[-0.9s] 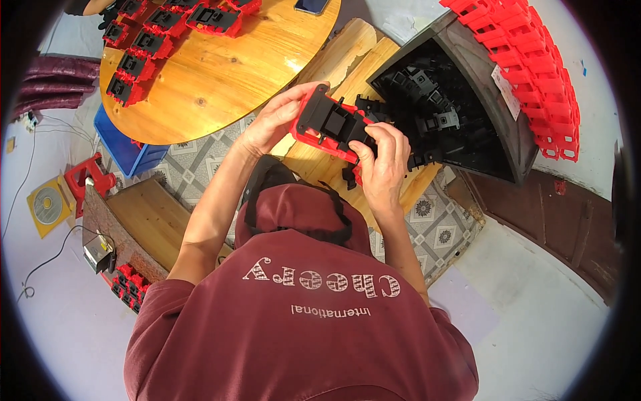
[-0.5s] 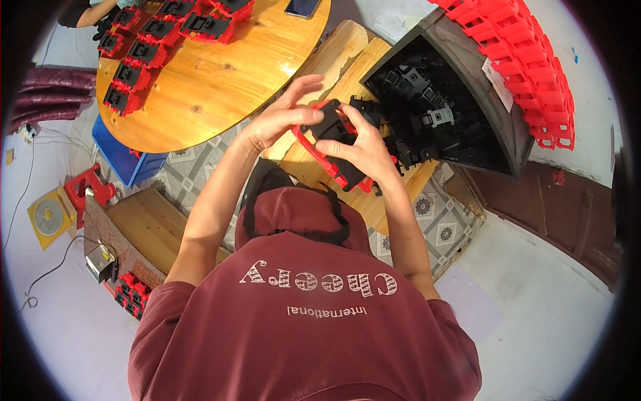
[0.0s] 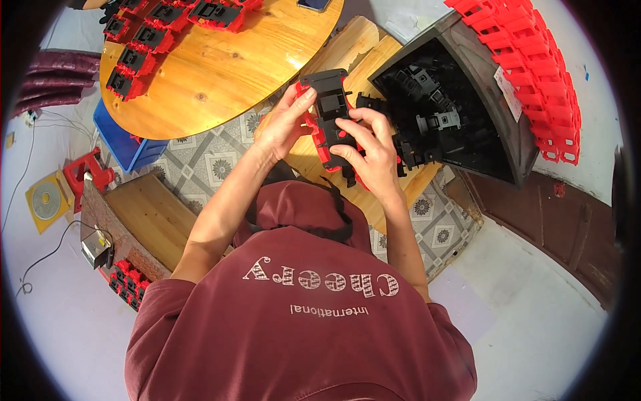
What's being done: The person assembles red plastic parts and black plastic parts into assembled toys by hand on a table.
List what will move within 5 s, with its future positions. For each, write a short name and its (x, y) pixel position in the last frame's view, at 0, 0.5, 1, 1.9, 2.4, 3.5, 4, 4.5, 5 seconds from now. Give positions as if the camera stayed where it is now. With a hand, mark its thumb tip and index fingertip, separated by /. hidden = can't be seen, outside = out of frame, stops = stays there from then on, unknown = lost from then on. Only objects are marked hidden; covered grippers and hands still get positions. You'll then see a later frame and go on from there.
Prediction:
red and black toy car assembly: (330, 118) (336, 125) (331, 125) (309, 97) (206, 62) (195, 42) stops
red plastic toy car body: (369, 178) (369, 178) (369, 178) (369, 178) (369, 178) (382, 161) (342, 124) (342, 92) (336, 104)
black plastic toy chassis: hidden hidden hidden hidden hidden (378, 135) (371, 129) (361, 123) (348, 120)
left hand: (309, 90)/(314, 85) (300, 85)/(318, 87) (299, 82)/(318, 81) (308, 91)/(288, 68) (202, 53)/(199, 53) (330, 135)/(324, 129) (303, 126)/(309, 120) (312, 96)/(318, 81) (328, 109)/(330, 79)
right hand: (336, 145)/(346, 119) (347, 150)/(351, 129) (342, 154)/(343, 135) (325, 124)/(327, 94) (308, 160)/(312, 145) (398, 168)/(401, 163) (360, 126)/(366, 122) (369, 122)/(375, 109) (358, 121)/(356, 104)

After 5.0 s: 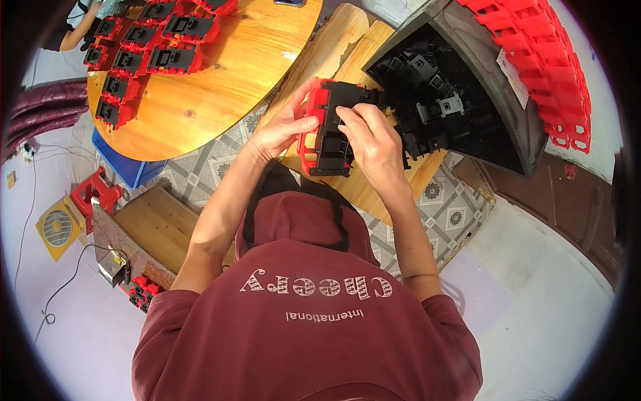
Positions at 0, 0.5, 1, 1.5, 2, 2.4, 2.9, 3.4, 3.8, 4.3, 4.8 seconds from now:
red plastic toy car body: (316, 125) (323, 125) (335, 122) (339, 102) (309, 147) (258, 139) (89, 165) (92, 103) (140, 147) (164, 89) (164, 86)
black plastic toy chassis: (339, 127) (343, 126) (340, 120) (339, 100) (316, 144) (262, 136) (95, 163) (94, 101) (140, 150) (167, 87) (162, 84)
left hand: (316, 117)/(318, 81) (333, 108)/(327, 76) (344, 102)/(332, 77) (302, 105)/(287, 72) (296, 109)/(302, 97) (241, 121)/(231, 108) (99, 158)/(97, 168) (91, 101)/(93, 103) (141, 147)/(147, 142) (159, 88)/(168, 92) (284, 151)/(274, 130)
right hand: (349, 127)/(344, 110) (353, 108)/(369, 86) (361, 93)/(374, 77) (378, 106)/(377, 99) (308, 121)/(305, 99) (257, 102)/(258, 90) (154, 138)/(160, 116) (244, 145)/(252, 135) (193, 148)/(205, 135) (261, 150)/(273, 144) (367, 160)/(386, 163)

